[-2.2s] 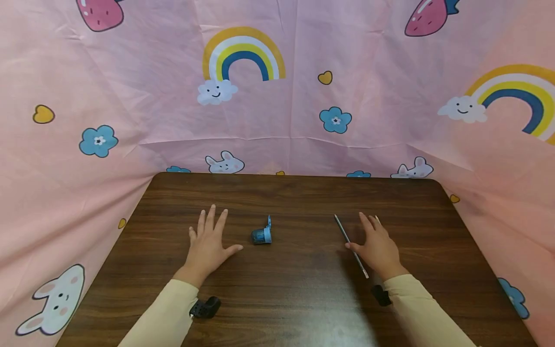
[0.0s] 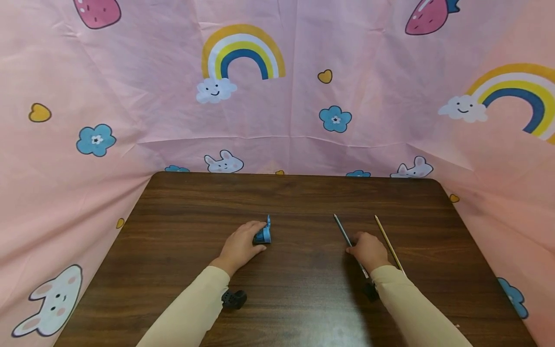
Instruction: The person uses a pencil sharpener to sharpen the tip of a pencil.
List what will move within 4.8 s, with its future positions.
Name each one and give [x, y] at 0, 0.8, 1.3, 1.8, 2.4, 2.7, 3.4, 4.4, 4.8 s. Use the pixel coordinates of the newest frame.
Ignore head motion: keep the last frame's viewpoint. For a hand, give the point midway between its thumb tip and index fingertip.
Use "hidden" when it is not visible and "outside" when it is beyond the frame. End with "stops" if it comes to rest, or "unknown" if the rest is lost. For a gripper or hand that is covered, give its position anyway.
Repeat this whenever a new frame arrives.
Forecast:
blue pencil sharpener with flip lid: [263, 235] [263, 235] [263, 235] [260, 232] [258, 229] [257, 229] [258, 226] stops
teal pencil: [350, 245] [349, 241] [347, 230] [345, 229] [339, 225] [336, 227] [330, 225] [323, 220] [320, 223]
right hand: [341, 247] [343, 243] [341, 234] [337, 232] [334, 231] [332, 233] [328, 231] [321, 226] [318, 228]

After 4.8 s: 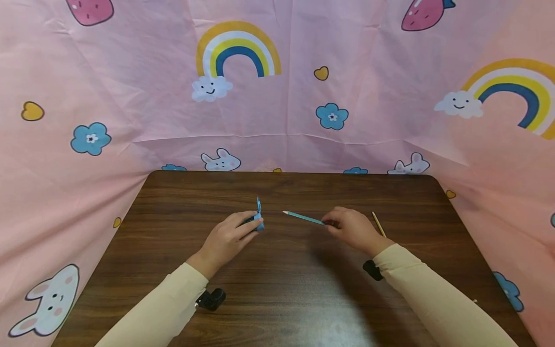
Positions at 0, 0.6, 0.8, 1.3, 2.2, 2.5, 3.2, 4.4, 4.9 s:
blue pencil sharpener with flip lid: [257, 222] [259, 224] [260, 225] [263, 227] [264, 231] [263, 231] [262, 229] [262, 234] [260, 229]
teal pencil: [317, 221] [307, 225] [305, 228] [302, 228] [296, 230] [295, 228] [293, 226] [294, 236] [291, 226]
left hand: [252, 227] [253, 230] [253, 230] [256, 233] [257, 236] [256, 236] [255, 233] [254, 242] [254, 235]
right hand: [315, 226] [307, 230] [305, 232] [302, 232] [296, 231] [296, 230] [296, 226] [306, 239] [305, 226]

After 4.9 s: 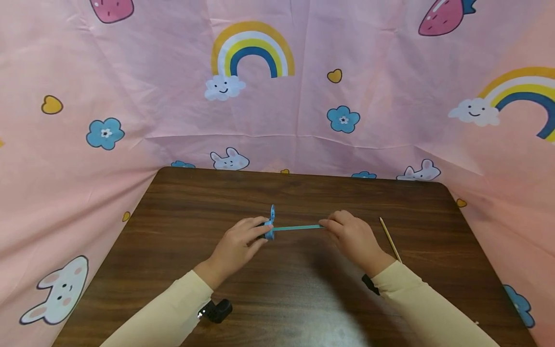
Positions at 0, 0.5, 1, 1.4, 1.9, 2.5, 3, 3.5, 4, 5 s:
right hand: [313, 228] [313, 245] [311, 226] [311, 233] [310, 233] [310, 240] [311, 230] [309, 240] [311, 226] [311, 225]

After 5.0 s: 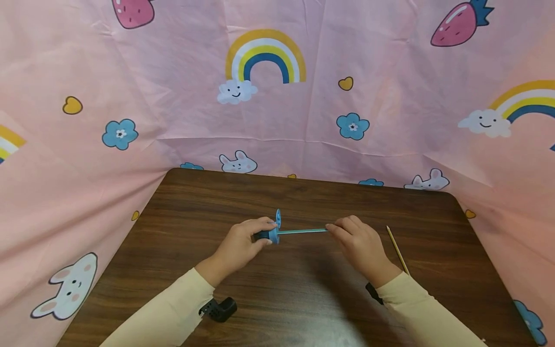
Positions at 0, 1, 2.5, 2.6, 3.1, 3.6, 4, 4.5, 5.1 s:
teal pencil: [304, 231] [304, 232] [307, 246] [307, 246] [304, 232] [309, 242] [304, 230] [306, 244] [301, 233]
left hand: [265, 234] [266, 234] [268, 245] [269, 245] [265, 234] [270, 241] [266, 233] [269, 242] [262, 234]
right hand: [319, 230] [317, 229] [318, 253] [318, 251] [320, 228] [319, 247] [318, 226] [315, 254] [316, 231]

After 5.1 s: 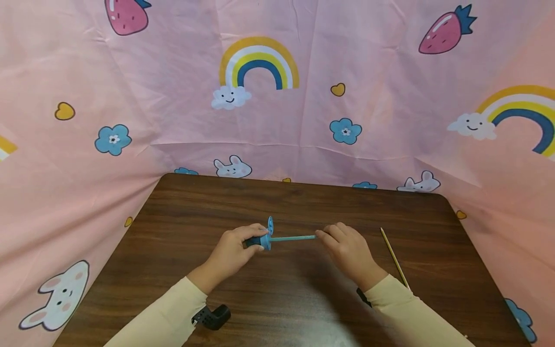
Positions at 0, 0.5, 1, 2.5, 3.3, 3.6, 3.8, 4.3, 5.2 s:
blue pencil sharpener with flip lid: [262, 241] [274, 239] [272, 237] [273, 243] [272, 239] stops
teal pencil: [296, 238] [304, 247] [303, 236] [304, 240] [304, 243] [300, 236] [300, 239] [304, 246] [302, 239]
left hand: [257, 240] [266, 244] [266, 236] [268, 244] [265, 246] [264, 241] stops
right hand: [310, 235] [312, 253] [316, 232] [318, 242] [313, 250] [315, 233] [317, 236] [312, 253] [313, 240]

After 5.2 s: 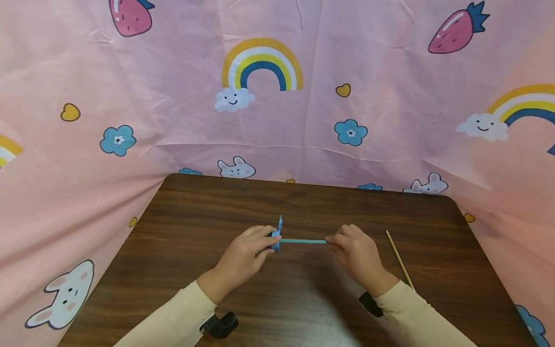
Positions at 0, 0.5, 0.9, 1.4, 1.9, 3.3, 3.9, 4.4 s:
right hand: [317, 243] [319, 230] [319, 242] [319, 227] [319, 230] [313, 247] [313, 236] [315, 239]

